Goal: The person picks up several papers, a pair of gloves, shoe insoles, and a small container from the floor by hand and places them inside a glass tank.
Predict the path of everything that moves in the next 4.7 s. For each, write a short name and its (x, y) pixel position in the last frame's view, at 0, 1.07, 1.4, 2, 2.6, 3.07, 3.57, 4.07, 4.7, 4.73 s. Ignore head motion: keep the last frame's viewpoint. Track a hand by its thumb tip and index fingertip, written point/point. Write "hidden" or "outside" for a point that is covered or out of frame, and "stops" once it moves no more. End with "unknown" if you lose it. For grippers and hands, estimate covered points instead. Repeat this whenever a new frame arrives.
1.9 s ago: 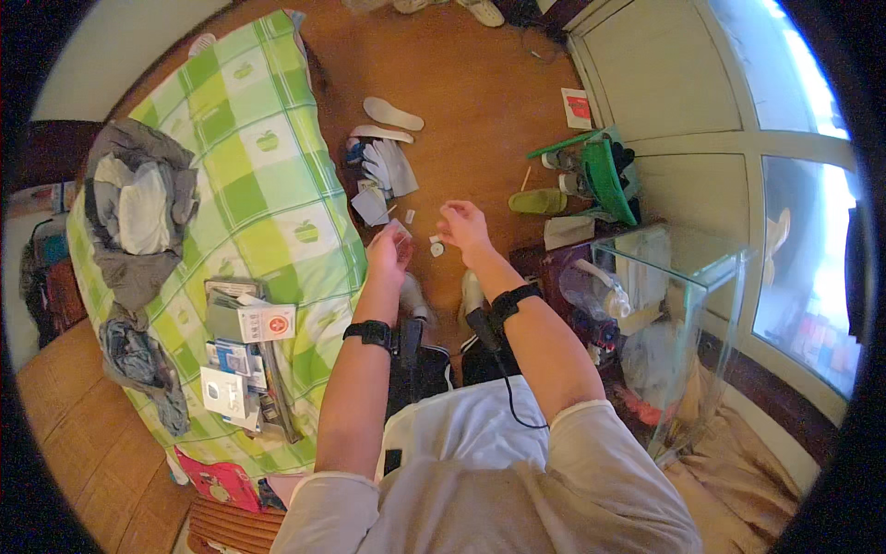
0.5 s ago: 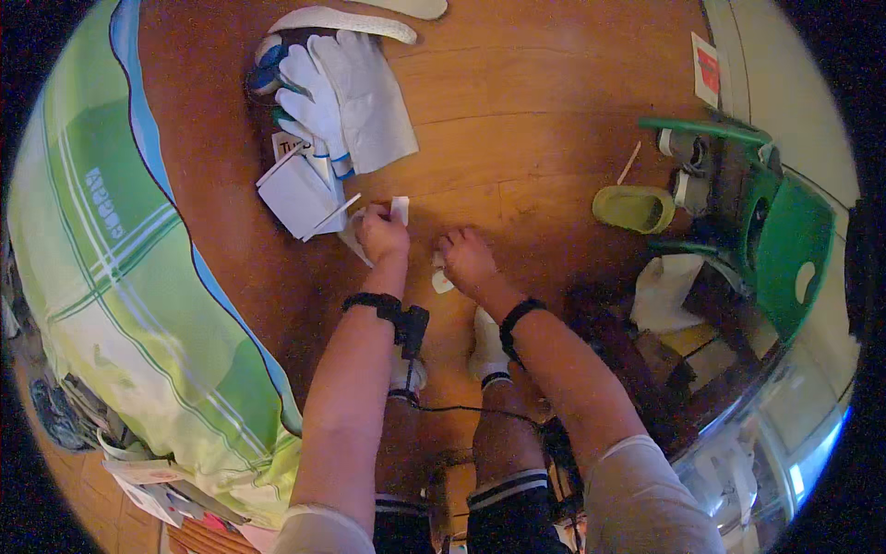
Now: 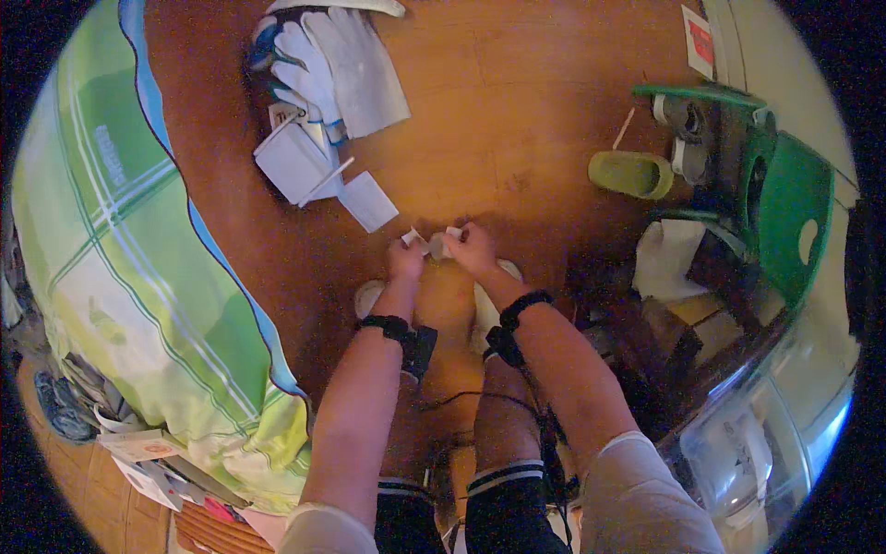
small white eraser-like block: (410, 237) (575, 301) hidden hidden (762, 506) hidden hidden hidden hidden hidden
small white container with round piece: (447, 238) (644, 340) hidden hidden (753, 516) (725, 485) (730, 437) (713, 446) (720, 476) (720, 476)
left hand: (418, 233)/(415, 233) (585, 318)/(576, 311) unknown
right hand: (447, 236)/(460, 225) (626, 357)/(656, 329) unknown

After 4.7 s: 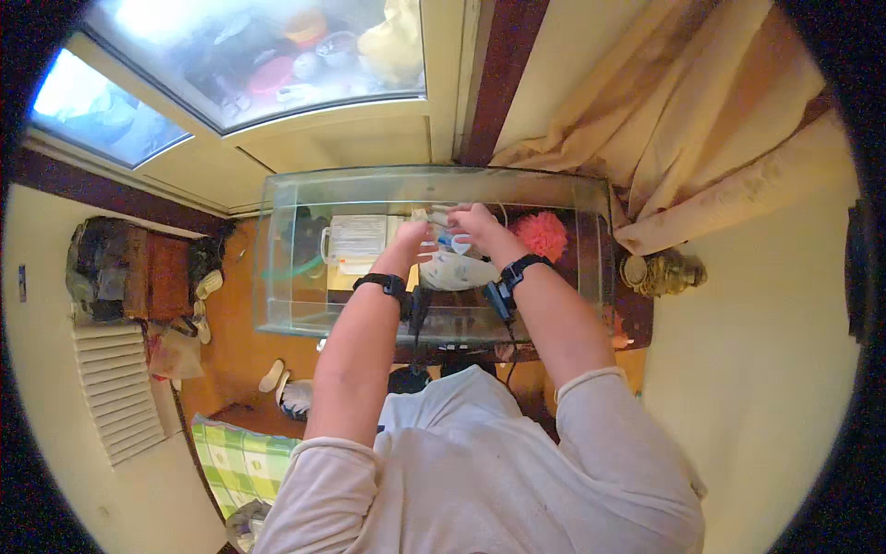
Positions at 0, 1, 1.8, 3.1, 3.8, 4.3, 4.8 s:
white Turbo 5 Max phone box: (314, 403) (314, 403) (314, 403) (314, 403) (330, 390) (320, 388) (324, 387)
stack of white notepads with pen: (330, 404) (330, 404) (330, 404) (330, 404) (339, 384) (332, 374) (331, 374)
left hand: (429, 223)/(434, 225) (241, 372)/(241, 364) (255, 446)/(256, 443) (331, 405)/(337, 410) (345, 394)/(348, 396) (328, 386)/(335, 384) (330, 387)/(340, 386)
right hand: (450, 214)/(448, 214) (235, 372)/(236, 373) (237, 435)/(240, 433) (320, 397)/(323, 389) (329, 389)/(328, 377) (329, 378)/(331, 368) (327, 378)/(330, 373)

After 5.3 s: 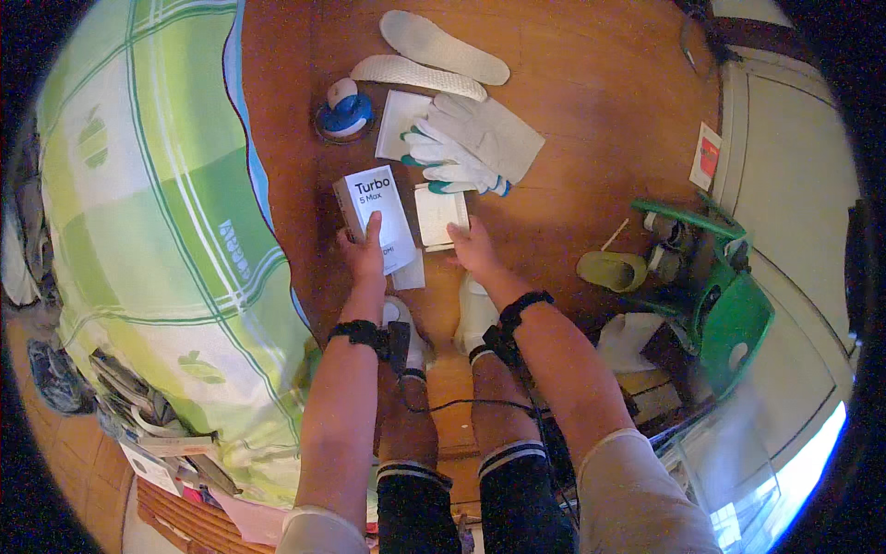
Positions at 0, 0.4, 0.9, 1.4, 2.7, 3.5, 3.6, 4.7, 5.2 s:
white Turbo 5 Max phone box: (377, 219) (398, 227) (469, 268) (765, 517) (693, 506) (692, 422) (680, 421) (708, 445) (708, 445)
left hand: (378, 212)/(348, 222) (387, 222)/(381, 225) (447, 262)/(454, 259) unknown
right hand: (447, 222)/(453, 215) (446, 225)/(462, 208) (520, 272)/(508, 251) unknown

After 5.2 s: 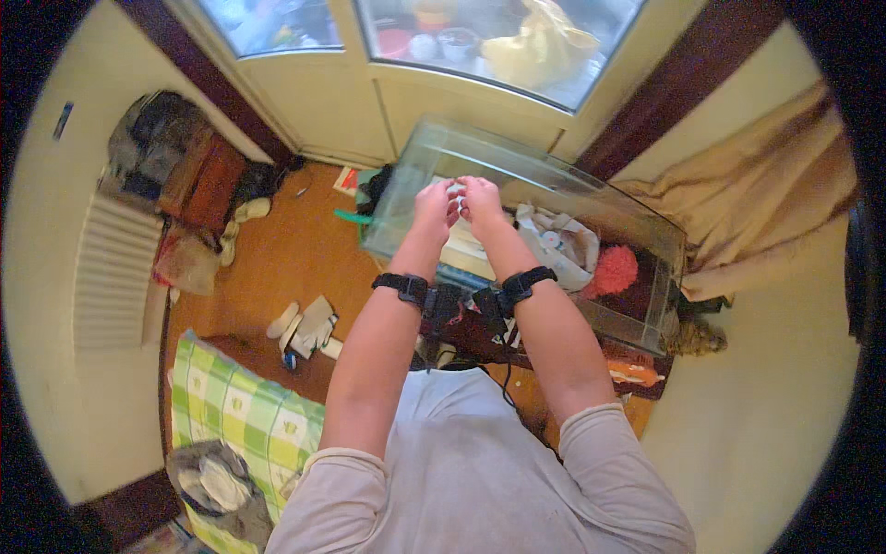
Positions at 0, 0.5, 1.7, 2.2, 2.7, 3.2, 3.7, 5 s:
stack of white notepads with pen: hidden hidden (342, 338) (342, 338) (342, 338) (342, 338) (339, 346) (314, 323)
white notebook with dark spine: hidden hidden (307, 337) (307, 337) (307, 337) (307, 337) (307, 335) (282, 336)
left hand: (448, 178)/(454, 179) (276, 262)/(282, 257) (266, 363)/(268, 360) (293, 353)/(298, 351) (317, 344)/(322, 343) (328, 348)/(334, 349) (316, 336)/(321, 343) (294, 338)/(294, 343)
right hand: (462, 174)/(458, 177) (294, 258)/(296, 259) (263, 334)/(268, 334) (292, 332)/(300, 328) (315, 327)/(316, 312) (332, 337)/(337, 327) (332, 341)/(336, 336) (309, 313)/(315, 310)

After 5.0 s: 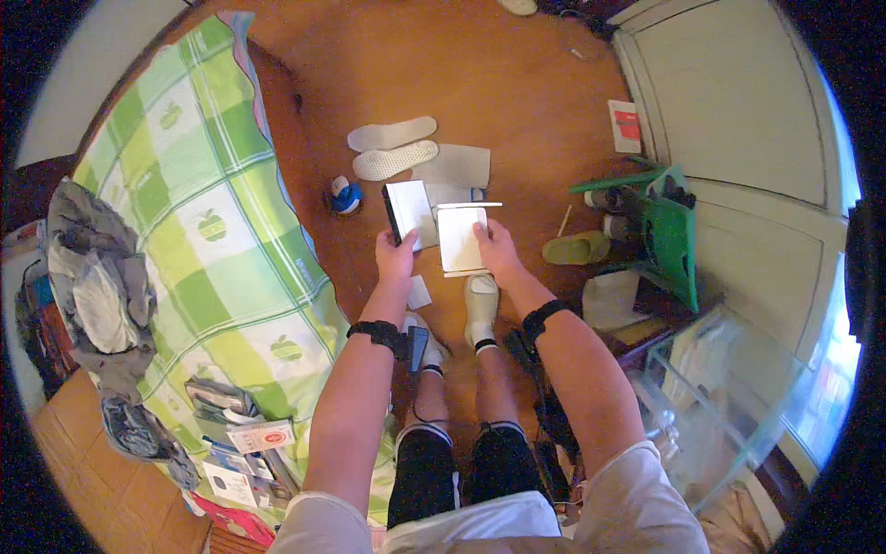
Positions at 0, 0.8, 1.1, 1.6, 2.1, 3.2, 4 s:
stack of white notepads with pen: (462, 238) (676, 407) (731, 491) (734, 504) (727, 495) (729, 384) (706, 327)
white notebook with dark spine: (411, 215) (665, 435) (725, 496) (720, 506) (716, 502) (722, 393) (698, 338)
left hand: (415, 227)/(402, 227) (644, 414)/(628, 368) (722, 494)/(720, 452) (744, 501)/(743, 482) (741, 470)/(732, 459) (729, 366)/(718, 359) (697, 316)/(686, 309)
right hand: (476, 224)/(479, 223) (692, 377)/(695, 345) (742, 456)/(745, 431) (733, 481)/(730, 470) (725, 497)/(724, 481) (720, 384)/(714, 376) (690, 339)/(685, 335)

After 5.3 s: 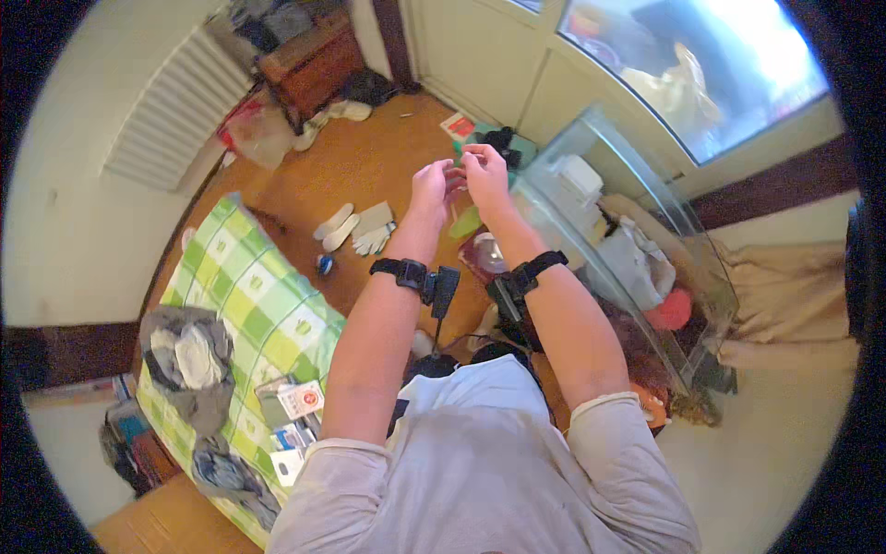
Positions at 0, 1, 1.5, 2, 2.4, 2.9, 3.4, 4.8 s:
bunch of white and green work gloves: (372, 229) (372, 229) (372, 229) (372, 229) (365, 233) (378, 229) (369, 221) (394, 151)
left hand: (445, 159)/(452, 157) (307, 241)/(312, 238) (338, 249)/(342, 249) (360, 252)/(363, 255) (365, 254)/(368, 252) (372, 240)/(372, 236) (359, 233)/(358, 230) (372, 151)/(373, 149)
right hand: (468, 151)/(466, 148) (328, 206)/(331, 207) (356, 230)/(358, 226) (367, 228)/(369, 216) (366, 240)/(361, 220) (385, 232)/(379, 225) (374, 228)/(372, 218) (398, 141)/(391, 137)

